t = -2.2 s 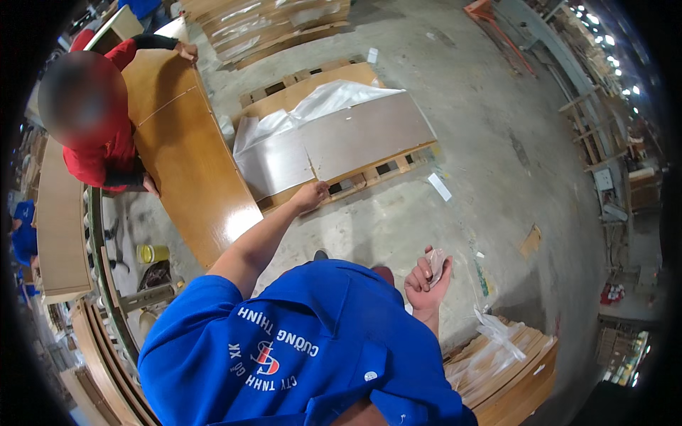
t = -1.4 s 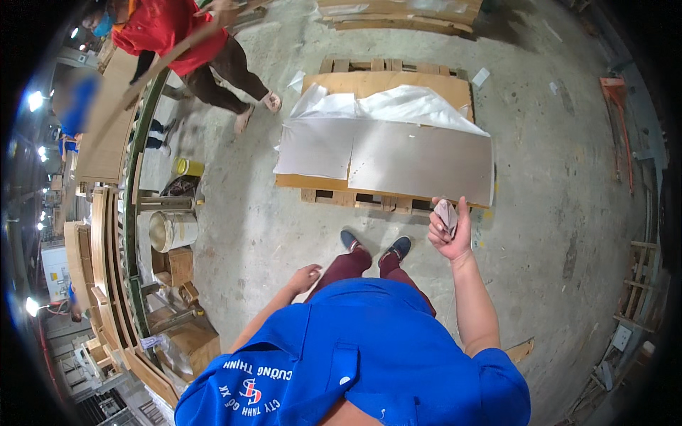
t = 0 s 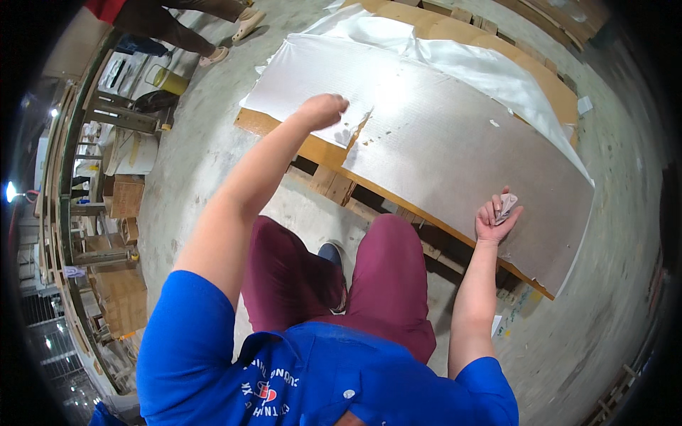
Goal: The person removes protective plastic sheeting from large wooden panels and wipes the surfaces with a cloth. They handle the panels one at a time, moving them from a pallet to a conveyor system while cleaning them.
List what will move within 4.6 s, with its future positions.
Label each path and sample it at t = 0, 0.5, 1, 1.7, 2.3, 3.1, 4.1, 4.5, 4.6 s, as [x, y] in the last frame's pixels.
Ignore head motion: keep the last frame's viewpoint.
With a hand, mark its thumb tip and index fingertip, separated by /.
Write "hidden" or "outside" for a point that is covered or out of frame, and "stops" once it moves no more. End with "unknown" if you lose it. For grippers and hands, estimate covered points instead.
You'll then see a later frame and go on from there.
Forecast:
small pink folded cloth: [505, 207] [507, 209] [512, 233] [517, 273] [554, 287] [552, 317] [527, 325] [514, 294] [510, 284]
large white protective sheet: [469, 160] [469, 160] [469, 160] [471, 174] [518, 169] [537, 224] [551, 219] [532, 198] [523, 190]
small white protective sheet: [309, 85] [320, 78] outside [379, 35] [379, 35] hidden hidden hidden hidden
left hand: [342, 117]/[343, 113] [326, 110]/[318, 107] outside [349, 166]/[348, 164] [515, 204]/[510, 204] [537, 227]/[552, 201] [559, 220]/[568, 210] [490, 211]/[511, 200] [485, 208]/[498, 200]
right hand: [526, 208]/[508, 186] [521, 204]/[501, 183] [534, 233]/[515, 209] [535, 273]/[522, 250] [560, 288]/[557, 261] [553, 319]/[553, 297] [526, 320]/[530, 308] [516, 287]/[515, 284] [519, 288]/[518, 287]

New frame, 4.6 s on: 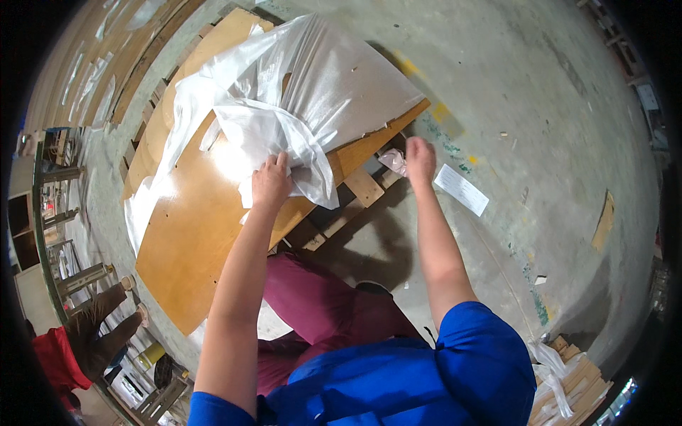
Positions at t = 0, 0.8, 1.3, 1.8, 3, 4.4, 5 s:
large white protective sheet: [298, 112] [330, 76] [330, 76] [323, 61] [295, 61] [198, 94] [193, 136]
glossy brown wooden panel: [234, 208] [234, 208] [300, 185] [301, 181] [321, 159] [301, 159] [291, 159]
left hand: [290, 175]/[288, 155] [386, 103]/[397, 87] [394, 102]/[394, 85] [328, 74]/[338, 65] [308, 59]/[307, 31] [169, 126]/[162, 119] [197, 131]/[196, 129]
right hand: [418, 140]/[419, 139] [414, 137]/[416, 143] [415, 144]/[418, 148] [415, 144]/[418, 147] [421, 151]/[426, 155] [414, 149]/[418, 153] [422, 138]/[426, 142]

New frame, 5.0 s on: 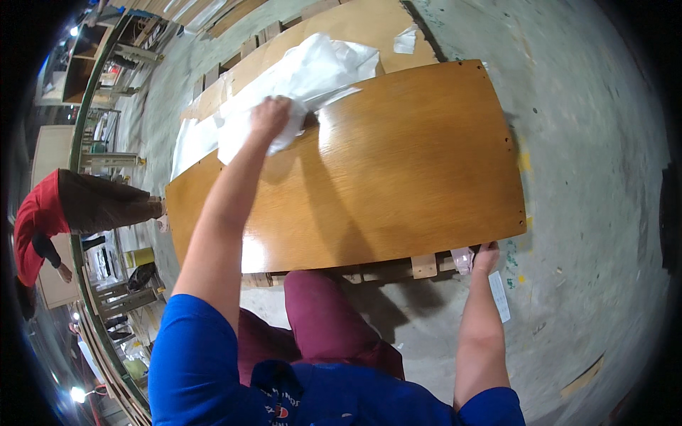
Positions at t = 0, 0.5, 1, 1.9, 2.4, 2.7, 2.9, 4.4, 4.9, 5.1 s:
small pink folded cloth: [461, 260] [461, 260] [461, 260] [461, 260] [461, 260] [461, 260] [461, 260] [250, 198] [181, 239] [181, 245]
large white protective sheet: [272, 112] [163, 343] [209, 351] [261, 322] [260, 312] [244, 321] [205, 369] [262, 317] [273, 319] [267, 320]
glossy brown wooden panel: [357, 176] [348, 172] [334, 166] [326, 148] stops
torn white plastic strip: [336, 97] [336, 97] [336, 97] [376, 80] [341, 90] [394, 74] [529, 116] hidden hidden hidden
left hand: [279, 109]/[278, 105] [199, 385]/[194, 381] [210, 352]/[208, 347] [248, 383]/[255, 378] [244, 377]/[250, 373] [211, 387]/[216, 384] [197, 393]/[192, 392] [246, 348]/[247, 340] [273, 360]/[275, 355] [259, 347]/[259, 342]
right hand: [487, 230]/[486, 233] [498, 224]/[497, 226] [500, 224]/[500, 220] [344, 104]/[351, 108] [299, 132]/[306, 125] [372, 96]/[378, 97] [580, 170]/[591, 162] [255, 199]/[245, 183] [173, 240]/[175, 242] [171, 244]/[174, 246]

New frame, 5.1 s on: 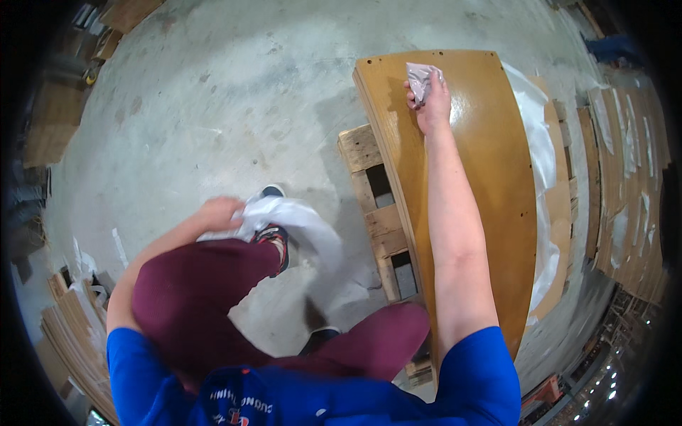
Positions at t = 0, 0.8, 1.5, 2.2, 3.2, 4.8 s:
small pink folded cloth: [420, 82] [456, 113] [381, 65] [378, 69] [444, 61] [449, 63]
large white protective sheet: [293, 224] [356, 194] [262, 233] [318, 177] [338, 151] [325, 128]
glossy brown wooden panel: [458, 192] [458, 192] [458, 192] [458, 192] [461, 173] [469, 170]
left hand: [240, 223]/[242, 211] [350, 187]/[363, 183] [259, 225]/[260, 226] [324, 151]/[327, 149] [398, 135]/[360, 132] [371, 112]/[352, 115]
right hand: [433, 70]/[421, 68] [467, 108]/[459, 98] [387, 53]/[385, 55] [382, 56]/[386, 67] [454, 51]/[451, 58] [460, 53]/[454, 56]

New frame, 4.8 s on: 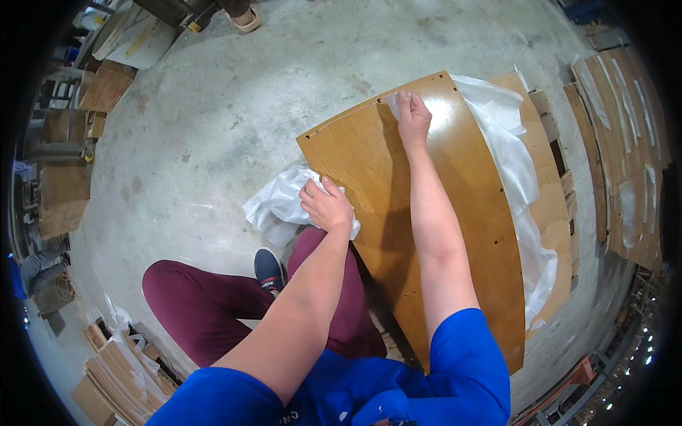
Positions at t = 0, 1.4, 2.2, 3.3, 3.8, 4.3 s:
small pink folded cloth: [395, 104] [449, 81] [463, 99] [503, 197] [515, 233] [492, 301]
large white protective sheet: [288, 202] [290, 199] [291, 199] [297, 204] [302, 202] [304, 194]
glossy brown wooden panel: [432, 213] [444, 197] [449, 210] [466, 251] [469, 267] [456, 282]
left hand: [326, 178]/[311, 182] [323, 181]/[308, 182] [321, 180]/[305, 182] [320, 173]/[305, 177] [325, 172]/[311, 175] [320, 166]/[305, 170]
right hand: [403, 92]/[401, 94] [458, 71]/[457, 82] [473, 91]/[471, 102] [514, 194]/[507, 201] [522, 233]/[519, 224] [491, 307]/[496, 295]

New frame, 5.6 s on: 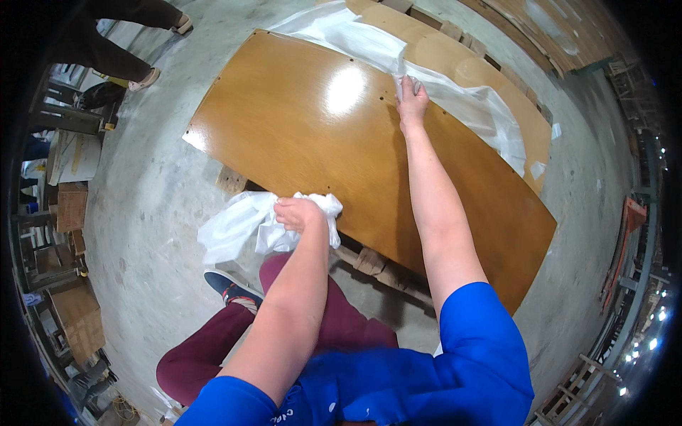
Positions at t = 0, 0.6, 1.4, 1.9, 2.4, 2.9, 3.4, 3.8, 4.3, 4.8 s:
small pink folded cloth: [402, 87] [353, 59] [390, 81] [442, 112] [456, 122] [508, 168] [510, 172] [509, 166] [524, 186] [545, 214]
large white protective sheet: [261, 222] [270, 225] [273, 222] [272, 226] [277, 220] [281, 218] [294, 218] [420, 186] [424, 190] [424, 192]
glossy brown wooden panel: [368, 170] [350, 161] [359, 169] [366, 175] [375, 177] [386, 181] [412, 195] stops
left hand: [278, 201]/[279, 207] [273, 205]/[275, 210] [271, 204]/[274, 211] [266, 205]/[271, 209] [265, 202]/[269, 206] [262, 199]/[268, 204] [276, 189]/[268, 191] [430, 233]/[436, 227] [428, 235]/[432, 230] [425, 236]/[431, 229]
right hand: [400, 72]/[397, 79] [349, 52]/[358, 54] [391, 73]/[397, 78] [446, 105]/[449, 109] [460, 116]/[463, 119] [514, 162]/[513, 168] [515, 166]/[514, 171] [515, 163]/[513, 168] [531, 184]/[528, 186] [552, 212]/[550, 217]

